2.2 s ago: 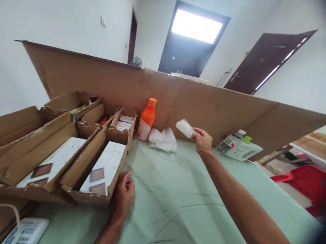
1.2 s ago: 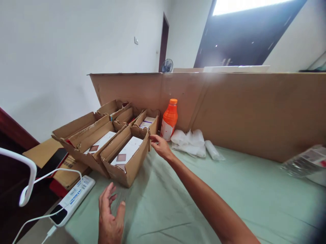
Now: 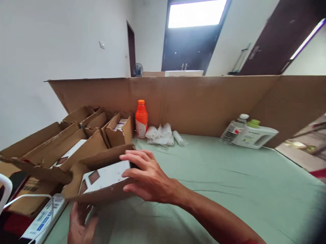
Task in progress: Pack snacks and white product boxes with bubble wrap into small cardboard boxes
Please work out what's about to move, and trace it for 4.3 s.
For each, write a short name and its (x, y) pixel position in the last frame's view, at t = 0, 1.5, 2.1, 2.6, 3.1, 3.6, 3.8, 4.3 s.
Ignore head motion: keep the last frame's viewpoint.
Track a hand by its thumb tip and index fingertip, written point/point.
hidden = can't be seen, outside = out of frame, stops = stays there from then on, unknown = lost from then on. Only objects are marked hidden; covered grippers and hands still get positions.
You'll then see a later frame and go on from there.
cardboard box with white product box: (101, 178) (161, 150) (167, 149) stops
rolled bubble wrap strip: (179, 138) (187, 139) (199, 207) (205, 238) (203, 228) (204, 232) (201, 222) (198, 210)
left hand: (96, 206)/(83, 195) (148, 165)/(140, 157) (153, 180)/(145, 163) (186, 212)/(188, 199) (187, 240)/(195, 223) outside/(201, 243) outside/(199, 239) (182, 232)/(184, 211)
right hand: (127, 183)/(125, 177) (188, 142)/(185, 140) (209, 221)/(197, 198) outside (195, 189)/(192, 188) outside outside outside/(204, 228)

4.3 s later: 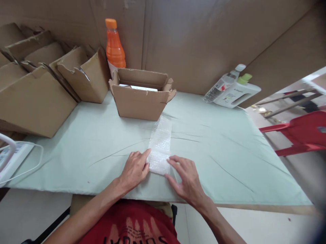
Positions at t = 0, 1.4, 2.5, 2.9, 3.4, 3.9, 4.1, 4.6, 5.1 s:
cardboard box with white product box: (142, 96) (142, 96) (142, 96) (147, 95) (143, 125) (142, 123) (144, 124) stops
rolled bubble wrap strip: (160, 148) (158, 151) (164, 150) (165, 150) (180, 113) (175, 125) (178, 126) (175, 127) (171, 122)
left hand: (146, 162)/(152, 150) (149, 160)/(156, 147) (139, 132)/(141, 118) (134, 99)/(139, 101) (133, 146)/(144, 149) (131, 146)/(141, 150) (132, 147)/(141, 150) (131, 149)/(138, 154) (130, 150)/(140, 153)
right hand: (166, 172)/(164, 159) (163, 170)/(158, 161) (167, 150)/(163, 153) (170, 150)/(164, 149) (190, 112)/(184, 106) (177, 117)/(177, 123) (173, 120)/(172, 124) (175, 120)/(169, 123) (173, 122)/(164, 114)

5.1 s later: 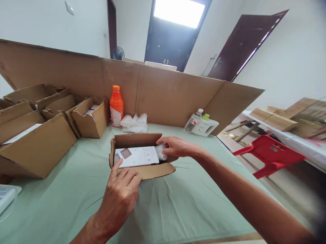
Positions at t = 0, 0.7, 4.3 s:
cardboard box with white product box: (143, 157) (200, 126) (200, 126)
cardboard box with purple-white packs: (91, 118) (91, 118) (84, 152)
left hand: (134, 179)/(142, 181) (112, 182)/(102, 164) (58, 169)/(52, 155)
right hand: (163, 152)/(155, 146) (183, 159)/(180, 154) (142, 178)/(137, 170)

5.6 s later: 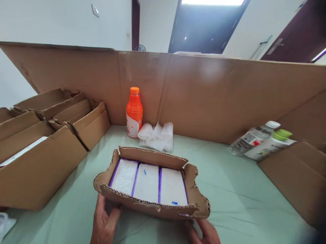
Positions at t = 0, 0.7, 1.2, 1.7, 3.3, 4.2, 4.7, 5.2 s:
cardboard box with purple-white packs: (150, 186) (149, 185) (146, 188) (150, 184) (144, 198) (140, 195) stops
bubble wrap sheet: (166, 134) (182, 139) (196, 166) stops
long bubble wrap sheet: (146, 132) (146, 132) (146, 132) (148, 132) (224, 211) (217, 168) outside outside
clear bubble wrap sheet: hidden hidden hidden hidden hidden (215, 167) outside outside
left hand: (120, 200)/(111, 182) (123, 201)/(114, 185) (124, 201)/(115, 187) (123, 200)/(113, 183) (125, 202)/(114, 183) unknown
right hand: (189, 215)/(183, 200) (191, 138)/(190, 141) (213, 167)/(214, 160) (155, 138)/(152, 130) (174, 224)/(172, 193) (244, 176)/(235, 172) outside outside

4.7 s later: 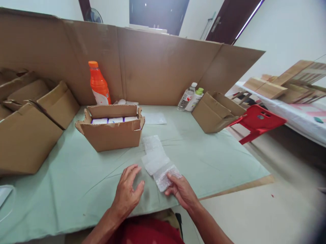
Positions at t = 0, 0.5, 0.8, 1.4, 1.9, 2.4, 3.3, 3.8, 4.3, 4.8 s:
long bubble wrap sheet: (159, 165) (159, 156) (162, 162) (160, 165) (159, 169) (155, 172) (153, 174) (148, 172) (155, 162) (142, 150)
clear bubble wrap sheet: (160, 166) (162, 171) (162, 169) (160, 165) (159, 169) (155, 171) (153, 174) (149, 173) (155, 162) (142, 150)
left hand: (140, 179)/(143, 168) (146, 154)/(154, 147) (148, 172)/(161, 164) (161, 191)/(165, 179) (151, 196)/(163, 183) (148, 182)/(148, 167) (144, 180)/(147, 171) (138, 177)/(133, 163) (125, 158)/(121, 141) (117, 163)/(113, 149)
right hand: (167, 173)/(163, 173) (166, 179)/(161, 180) (168, 178)/(162, 178) (168, 181)/(164, 186) (168, 187)/(162, 198) (165, 182)/(164, 167) (163, 181)/(158, 173) (154, 175)/(151, 170) (154, 162)/(152, 161) (142, 154)/(142, 151)

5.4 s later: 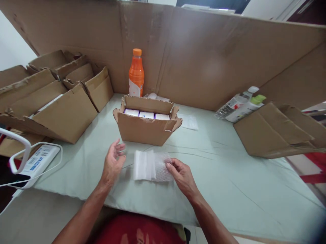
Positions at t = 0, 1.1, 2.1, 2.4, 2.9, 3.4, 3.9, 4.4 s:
long bubble wrap sheet: (152, 166) (157, 169) (143, 168) (141, 169) (154, 174) (163, 167) (162, 113) (150, 112)
clear bubble wrap sheet: (152, 166) (157, 169) (143, 168) (141, 170) (150, 170) (163, 170) stops
left hand: (128, 154)/(122, 141) (142, 169)/(143, 152) (119, 168)/(118, 156) (106, 168)/(108, 153) (131, 172)/(137, 172) (157, 177)/(164, 164) (127, 108)/(129, 102) unknown
right hand: (166, 163)/(164, 166) (168, 169)/(165, 170) (163, 163)/(162, 161) (158, 163)/(161, 151) (176, 168)/(175, 155) (176, 171)/(166, 175) (193, 118)/(189, 108) (172, 111)/(170, 116)

